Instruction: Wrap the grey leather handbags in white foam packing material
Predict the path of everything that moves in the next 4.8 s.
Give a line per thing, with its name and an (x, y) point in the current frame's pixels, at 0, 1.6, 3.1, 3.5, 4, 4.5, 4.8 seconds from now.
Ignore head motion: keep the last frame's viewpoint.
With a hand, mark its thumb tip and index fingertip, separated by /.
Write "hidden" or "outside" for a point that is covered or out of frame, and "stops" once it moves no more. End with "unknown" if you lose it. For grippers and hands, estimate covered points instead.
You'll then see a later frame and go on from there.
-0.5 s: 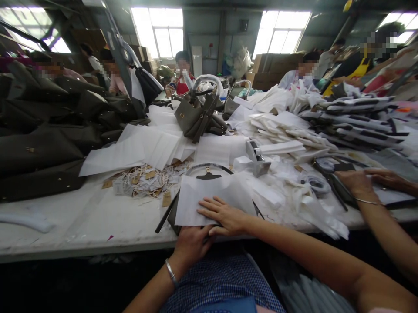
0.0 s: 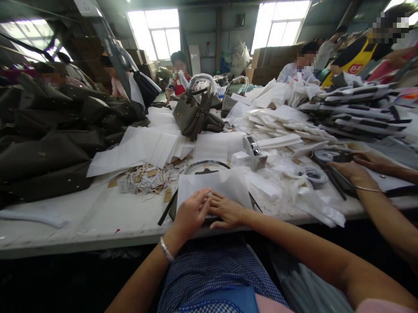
grey leather handbag: (209, 204) (205, 199) (209, 197) (211, 199) (208, 187) (208, 183) (208, 189)
left hand: (207, 204)/(211, 194) (212, 211)/(212, 198) (205, 214)/(209, 199) (198, 211)/(203, 206) (202, 188)/(201, 184) (202, 184)/(200, 185) (202, 186)/(199, 190)
right hand: (209, 231)/(199, 210) (221, 209)/(209, 203) (224, 213)/(211, 198) (223, 201)/(213, 202) (218, 186)/(216, 182) (218, 182)/(222, 186) (218, 184)/(223, 188)

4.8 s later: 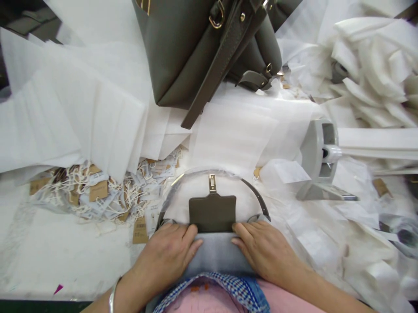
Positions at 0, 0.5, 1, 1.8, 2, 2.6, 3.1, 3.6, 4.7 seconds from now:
grey leather handbag: (213, 245) (212, 242) (215, 261) (211, 290) (212, 290) (211, 282) (210, 276) (209, 274) (217, 273)
wide white foam sheet: (214, 252) (219, 250) (226, 272) (228, 289) (225, 305) (196, 298) (192, 293) (189, 296) (228, 286)
thick rectangular white foam pad: (377, 141) (377, 141) (377, 141) (377, 141) (377, 141) (377, 141) (377, 141) (377, 141) (385, 147)
left hand: (201, 243)/(195, 238) (204, 248)/(211, 240) (212, 303)/(223, 270) (211, 308)/(220, 277) (212, 311)/(220, 283) outside outside outside outside
right hand: (233, 237)/(238, 240) (229, 231)/(236, 232) (229, 233)/(236, 226) (224, 265)/(209, 252) (235, 288)/(209, 293) (226, 280)/(205, 276) (215, 273)/(212, 271) (210, 271)/(209, 266) (403, 142)/(374, 138)

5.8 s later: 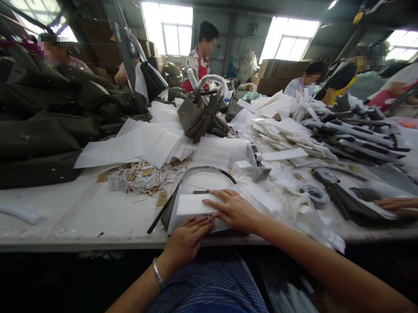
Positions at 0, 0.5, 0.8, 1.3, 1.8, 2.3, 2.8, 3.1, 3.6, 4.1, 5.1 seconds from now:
grey leather handbag: (202, 211) (208, 211) (211, 211) (209, 210) (208, 210) (211, 208) (215, 208) (215, 211) (211, 210) stops
wide white foam sheet: (196, 217) (189, 199) (191, 197) (189, 203) (188, 200) (200, 198) (205, 202) (204, 205) (197, 199) (189, 198) (190, 198)
thick rectangular white foam pad: (199, 206) (207, 214) (209, 213) (214, 213) (210, 213) (212, 215) (219, 214) (218, 216) (213, 214) (210, 208) (212, 208)
white foam tube: hidden hidden hidden hidden hidden hidden (293, 294) (279, 273) outside (240, 268) hidden
left hand: (202, 235)/(214, 225) (202, 236)/(212, 228) (212, 225)/(215, 208) (216, 230)/(221, 211) (211, 226)/(221, 212) (218, 230)/(224, 212) (220, 232)/(224, 212) (222, 232)/(226, 212) (217, 229)/(225, 213) (207, 226)/(219, 209) (206, 225)/(219, 207)
right hand: (214, 217)/(204, 203) (210, 227)/(203, 211) (211, 226)/(204, 212) (250, 212)/(243, 205) (256, 220)/(249, 212) (327, 278)/(319, 279) (285, 290)/(289, 292) (274, 266)/(274, 259) (321, 280)/(309, 269) (265, 280)/(254, 259) (211, 247)/(203, 249)

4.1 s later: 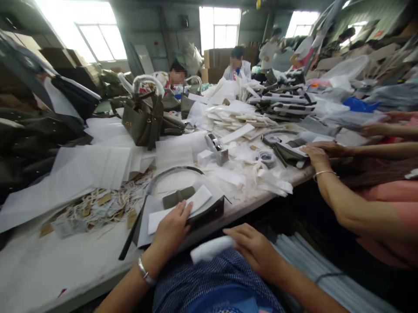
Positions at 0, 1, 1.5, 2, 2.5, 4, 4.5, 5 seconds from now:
left hand: (184, 226)/(191, 206) (180, 226)/(190, 204) (178, 235)/(190, 207) (176, 230)/(192, 209) (179, 231)/(193, 211) unknown
right hand: (236, 247)/(225, 235) (188, 244)/(182, 249) (191, 244)/(187, 254) (217, 212)/(203, 208) (210, 217)/(196, 211) unknown

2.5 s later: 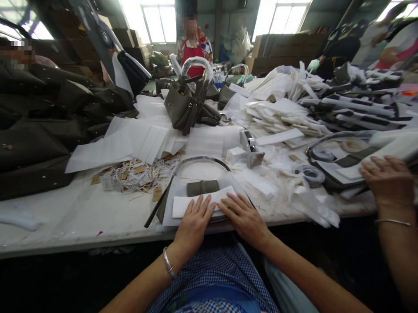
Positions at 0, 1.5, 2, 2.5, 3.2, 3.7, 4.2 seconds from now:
grey leather handbag: (202, 198) hidden hidden (201, 194) (182, 171) stops
wide white foam sheet: (180, 191) hidden hidden (179, 192) (173, 149) (171, 150) (172, 153)
thick rectangular white foam pad: (204, 203) hidden hidden (198, 193) (166, 165) (166, 164) (168, 169)
long thin translucent foam strip: hidden hidden hidden hidden (244, 205) (232, 203) (232, 199)

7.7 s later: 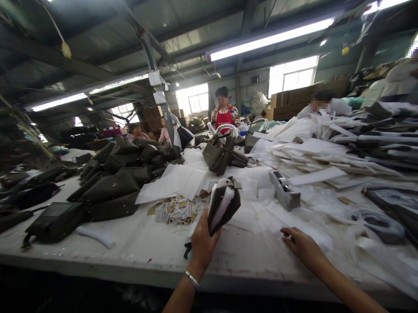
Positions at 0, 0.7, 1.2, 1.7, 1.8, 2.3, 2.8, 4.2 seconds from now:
grey leather handbag: (222, 204) (229, 208) (231, 220) (235, 231) (236, 229) (243, 229) (240, 227) (232, 223)
wide white foam sheet: (214, 191) (217, 198) (209, 213) (213, 220) (214, 219) (222, 215) (219, 213) (213, 211)
thick rectangular white foam pad: (210, 204) (213, 208) (218, 218) (229, 230) (230, 230) (240, 231) (237, 228) (228, 226)
white foam tube: (222, 209) (228, 213) (243, 224) hidden hidden hidden hidden hidden
long thin translucent foam strip: (274, 239) (255, 259) (254, 272) (256, 290) (256, 290) (256, 290) (256, 293) (261, 243)
left hand: (215, 225)/(206, 207) (219, 228)/(212, 208) (221, 237)/(224, 217) (231, 246)/(242, 235) (232, 247)/(243, 237) (241, 246)/(254, 239) (238, 243)/(251, 237) (231, 239)/(244, 232)
right hand: (283, 236)/(278, 233) (252, 246)/(249, 228) (249, 245)/(244, 231) (281, 225)/(262, 227) (286, 225)/(265, 225) (289, 230)/(287, 228) (253, 205)/(260, 210) (260, 247)/(249, 241)

